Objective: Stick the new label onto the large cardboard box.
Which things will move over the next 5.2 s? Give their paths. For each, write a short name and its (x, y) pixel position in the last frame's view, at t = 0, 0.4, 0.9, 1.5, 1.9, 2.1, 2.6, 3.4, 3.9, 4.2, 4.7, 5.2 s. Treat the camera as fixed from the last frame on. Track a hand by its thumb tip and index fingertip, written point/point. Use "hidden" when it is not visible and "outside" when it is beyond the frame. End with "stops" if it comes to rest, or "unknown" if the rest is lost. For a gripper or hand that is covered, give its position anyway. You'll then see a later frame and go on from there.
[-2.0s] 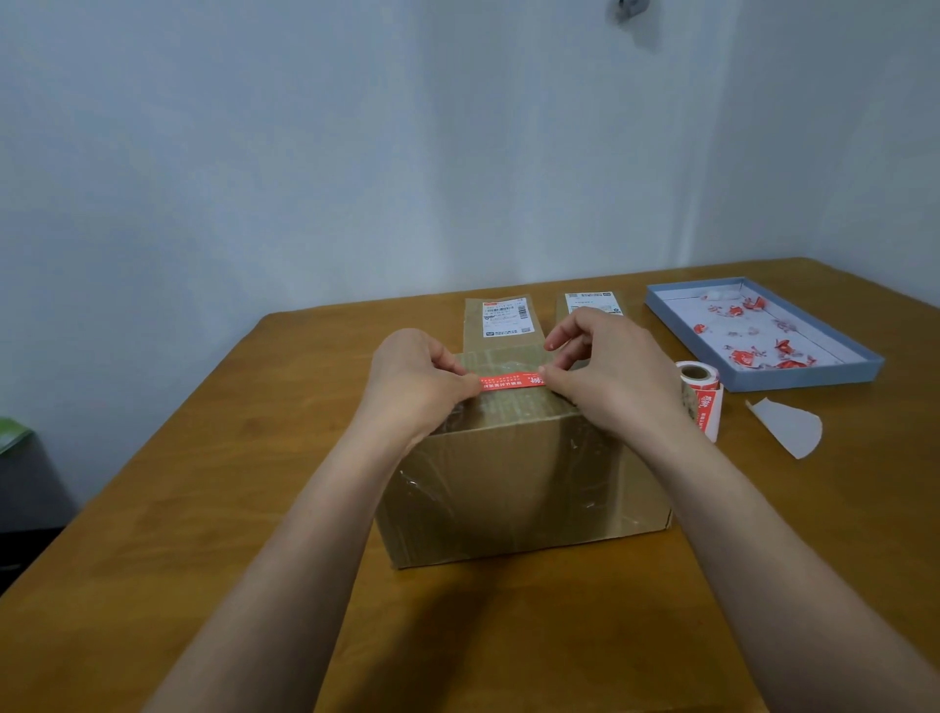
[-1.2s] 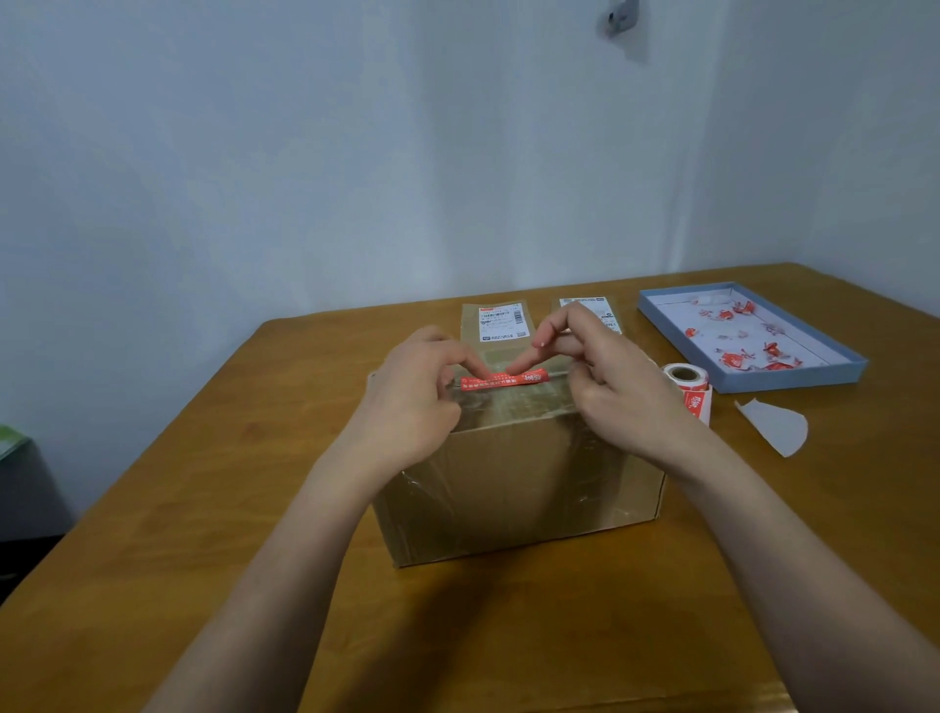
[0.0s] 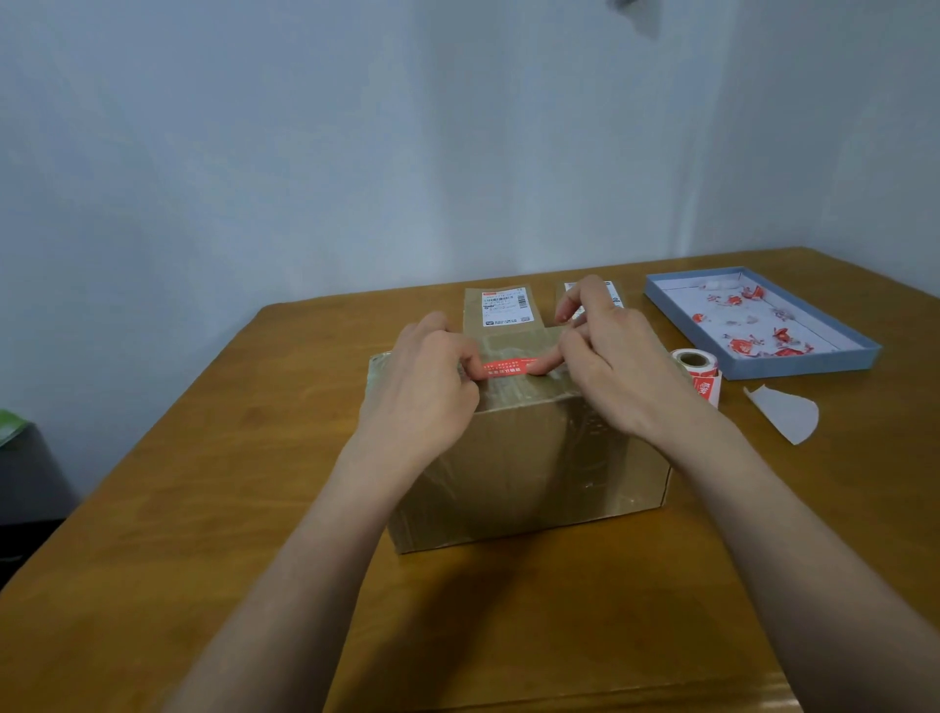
left hand: (453, 366)/(482, 368) (441, 363)/(450, 380) (434, 387)/(484, 343) (448, 374)/(484, 348) (440, 368)/(471, 363) (440, 369)/(454, 389) (445, 364)/(471, 365) (446, 365)/(472, 379) (447, 363)/(475, 360) (445, 361)/(461, 378) (458, 363)/(493, 366) (444, 366)/(456, 389)
right hand: (561, 329)/(553, 322) (567, 309)/(569, 302) (542, 347)/(532, 329) (551, 299)/(545, 324) (566, 292)/(565, 318) (571, 302)/(566, 323) (577, 297)/(578, 312) (558, 304)/(565, 325) (561, 302)/(566, 326) (551, 306)/(563, 322) (525, 349)/(540, 356) (546, 320)/(562, 333)

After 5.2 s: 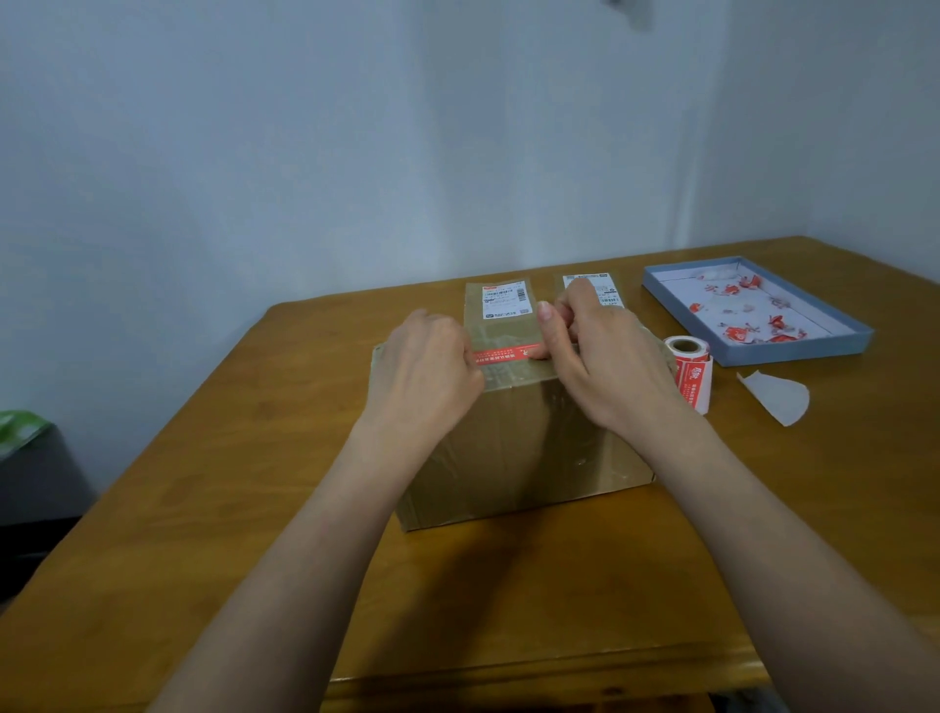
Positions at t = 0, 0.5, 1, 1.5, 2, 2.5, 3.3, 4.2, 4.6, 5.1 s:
red label sticker: (505, 353) (505, 352) (504, 350) (504, 350) (417, 364) (373, 439) hidden hidden hidden hidden
large cardboard box: (520, 422) (520, 422) (520, 422) (518, 416) (439, 414) (414, 416) (381, 368) (389, 336) stops
left hand: (443, 353)/(455, 375) (446, 346)/(459, 352) (353, 339)/(384, 335) (337, 367)/(393, 398) (277, 368)/(281, 391) (261, 412)/(234, 409) (363, 395)/(317, 379) (343, 400)/(324, 397) (455, 415)/(447, 440) (594, 399)/(611, 434)
right hand: (538, 306)/(554, 319) (541, 310)/(554, 321) (672, 279)/(684, 265) (681, 339)/(664, 363) (624, 338)/(596, 358) (554, 376)/(556, 340) (485, 433)/(488, 396) (471, 405)/(466, 368) (496, 408)/(509, 417) (762, 395)/(784, 372)

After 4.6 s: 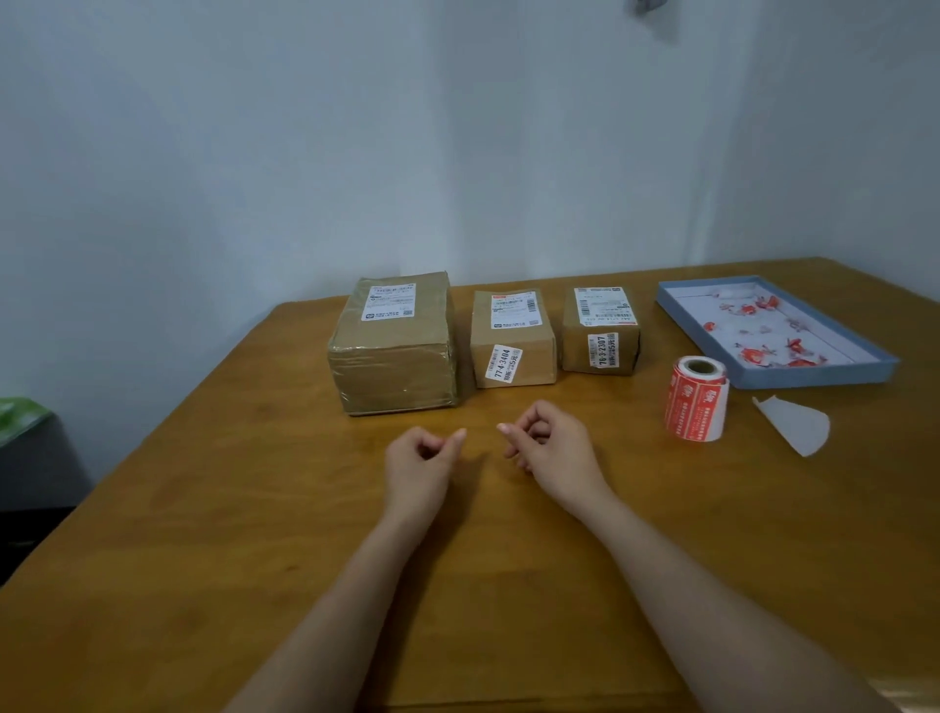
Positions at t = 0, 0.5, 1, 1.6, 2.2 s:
white backing paper scrap: (797, 425) (797, 425) (790, 415) (784, 334) (752, 341)
left hand: (459, 429)/(450, 454) (605, 420)/(622, 457) (642, 412)/(659, 444) (633, 353)/(655, 380) (612, 366)/(633, 389)
right hand: (502, 423)/(515, 434) (784, 424)/(809, 401) (802, 433)/(803, 424) (798, 363)/(796, 351) (740, 372)/(745, 362)

